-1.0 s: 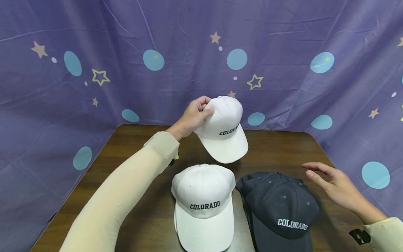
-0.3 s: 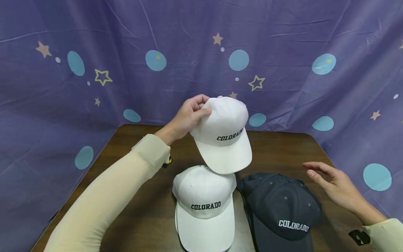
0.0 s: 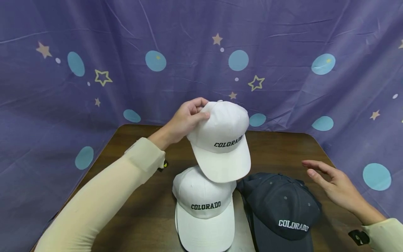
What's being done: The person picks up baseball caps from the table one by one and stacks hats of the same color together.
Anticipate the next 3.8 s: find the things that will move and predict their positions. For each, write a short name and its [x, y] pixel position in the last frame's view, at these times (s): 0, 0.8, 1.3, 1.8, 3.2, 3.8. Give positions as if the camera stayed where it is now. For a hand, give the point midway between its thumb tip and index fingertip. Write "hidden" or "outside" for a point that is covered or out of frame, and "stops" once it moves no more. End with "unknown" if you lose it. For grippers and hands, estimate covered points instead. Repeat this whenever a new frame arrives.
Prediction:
white baseball cap: [220, 140] [216, 161] [211, 172] [206, 187] [204, 207] hidden
left hand: [207, 113] [203, 132] [196, 142] [192, 156] [192, 174] unknown

